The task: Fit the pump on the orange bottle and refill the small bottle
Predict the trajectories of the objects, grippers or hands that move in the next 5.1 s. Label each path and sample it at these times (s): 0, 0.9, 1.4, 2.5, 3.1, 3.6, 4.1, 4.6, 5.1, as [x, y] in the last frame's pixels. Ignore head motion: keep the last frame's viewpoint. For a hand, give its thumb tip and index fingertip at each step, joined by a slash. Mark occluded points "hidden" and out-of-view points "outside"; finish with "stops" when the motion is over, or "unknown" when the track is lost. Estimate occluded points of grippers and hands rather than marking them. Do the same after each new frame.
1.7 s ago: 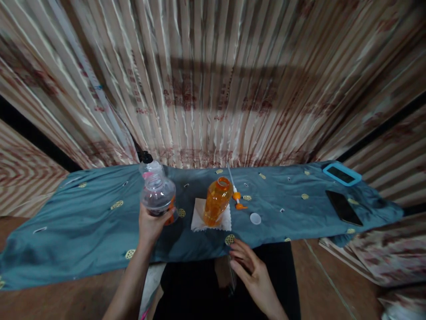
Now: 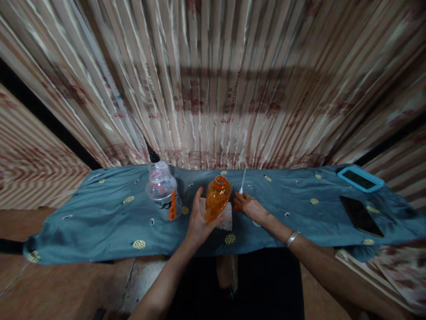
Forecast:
orange pump with tube: [240, 197] hidden hidden [224, 176] [223, 177] [223, 176] stops
left hand: [222, 216]/[201, 189] [226, 208]/[212, 188] [227, 210]/[215, 188] stops

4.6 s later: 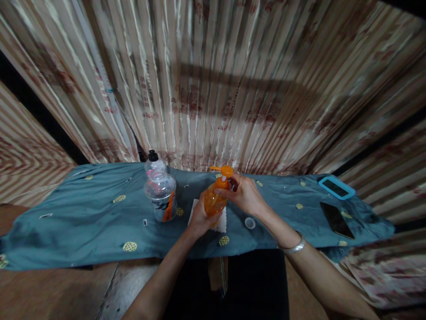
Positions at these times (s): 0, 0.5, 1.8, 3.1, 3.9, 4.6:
right hand: [210, 188]/[224, 186] [212, 184]/[223, 185] [215, 191]/[225, 189] [210, 183]/[220, 181] [216, 186]/[220, 180] [218, 217]/[218, 213]

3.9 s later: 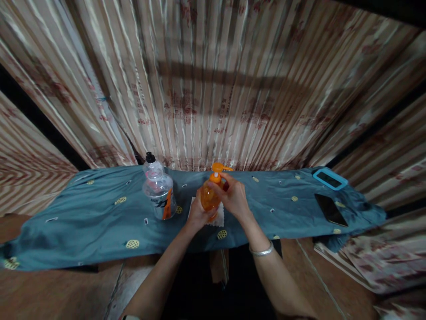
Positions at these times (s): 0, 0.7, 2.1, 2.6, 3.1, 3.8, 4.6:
white cloth: [214, 218] hidden [218, 185] [222, 214] [210, 203] [214, 212] [218, 200]
left hand: [219, 206]/[207, 188] [218, 203]/[206, 187] [219, 218]/[207, 189] [213, 212]/[207, 189] [210, 211]/[210, 196] [207, 206]/[208, 196] [205, 210]/[207, 199]
right hand: [210, 182]/[214, 176] [216, 213]/[216, 210] [212, 197]/[218, 179] [204, 218]/[209, 206] [201, 213]/[209, 197] [211, 224]/[216, 212] [209, 219]/[209, 203]

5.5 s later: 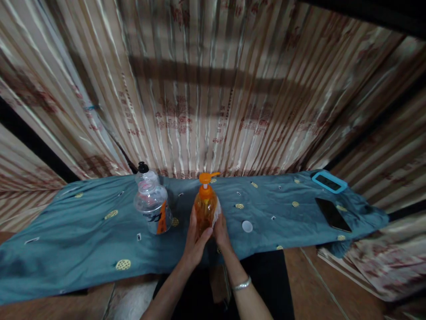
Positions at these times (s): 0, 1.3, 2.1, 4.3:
orange bottle: [205, 210] [203, 219] [210, 215] [214, 237]
orange pump with tube: [206, 187] [202, 189] [216, 188] [212, 206]
white cloth: [217, 212] [214, 242] [223, 203] [229, 258]
left hand: [209, 225]/[197, 203] [210, 222]/[200, 210] [217, 220]/[210, 203] [229, 253]/[203, 212]
right hand: [220, 208]/[212, 198] [212, 226]/[203, 224] [224, 184]/[219, 197] [214, 227]/[206, 234]

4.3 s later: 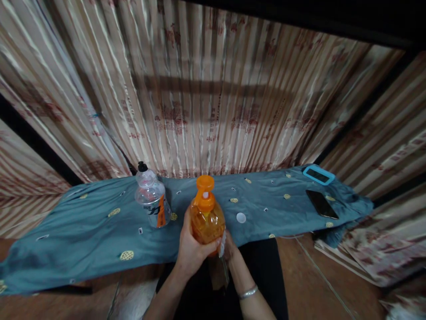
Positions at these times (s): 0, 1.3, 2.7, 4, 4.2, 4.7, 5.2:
orange bottle: [208, 223] [186, 209] [223, 188] [235, 179] stops
orange pump with tube: [205, 196] [181, 186] [228, 169] [243, 159] stops
white cloth: [223, 244] [215, 212] [202, 213] [207, 212] [204, 212] [203, 214] [205, 216]
left hand: [221, 235]/[198, 203] [198, 216]/[175, 198] [235, 196]/[214, 175] [196, 211]/[191, 198] [195, 211]/[195, 198] [193, 220]/[198, 210] [193, 230]/[199, 221]
right hand: [208, 216]/[202, 225] [223, 203]/[223, 201] [222, 204]/[221, 199] [223, 204]/[227, 194] [212, 208]/[211, 197] [205, 212]/[203, 202] [199, 220]/[199, 208]

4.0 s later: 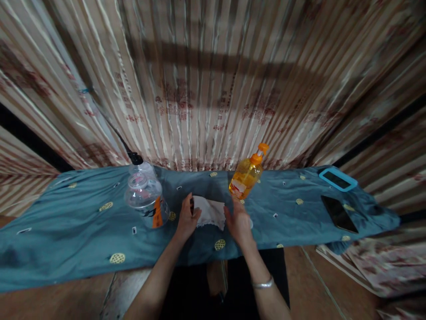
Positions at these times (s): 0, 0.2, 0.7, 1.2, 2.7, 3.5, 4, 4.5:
large clear bottle with silver and orange label: [147, 201] [147, 201] [147, 201] [147, 201] [160, 204] [165, 206] [161, 202] [158, 204]
small bottle with pink label and black cap: [140, 170] [140, 170] [140, 170] [140, 170] [140, 170] [173, 187] [197, 200] [203, 206]
left hand: [197, 209]/[192, 194] [196, 209]/[197, 195] [193, 219]/[199, 209] [193, 230]/[199, 220] [175, 218]/[159, 205] [179, 222]/[162, 206] [177, 220]/[151, 201] [195, 238]/[181, 214]
right hand: [227, 206]/[232, 194] [214, 207]/[214, 195] [206, 212]/[205, 200] [199, 219]/[200, 206] [197, 212]/[203, 200] unknown

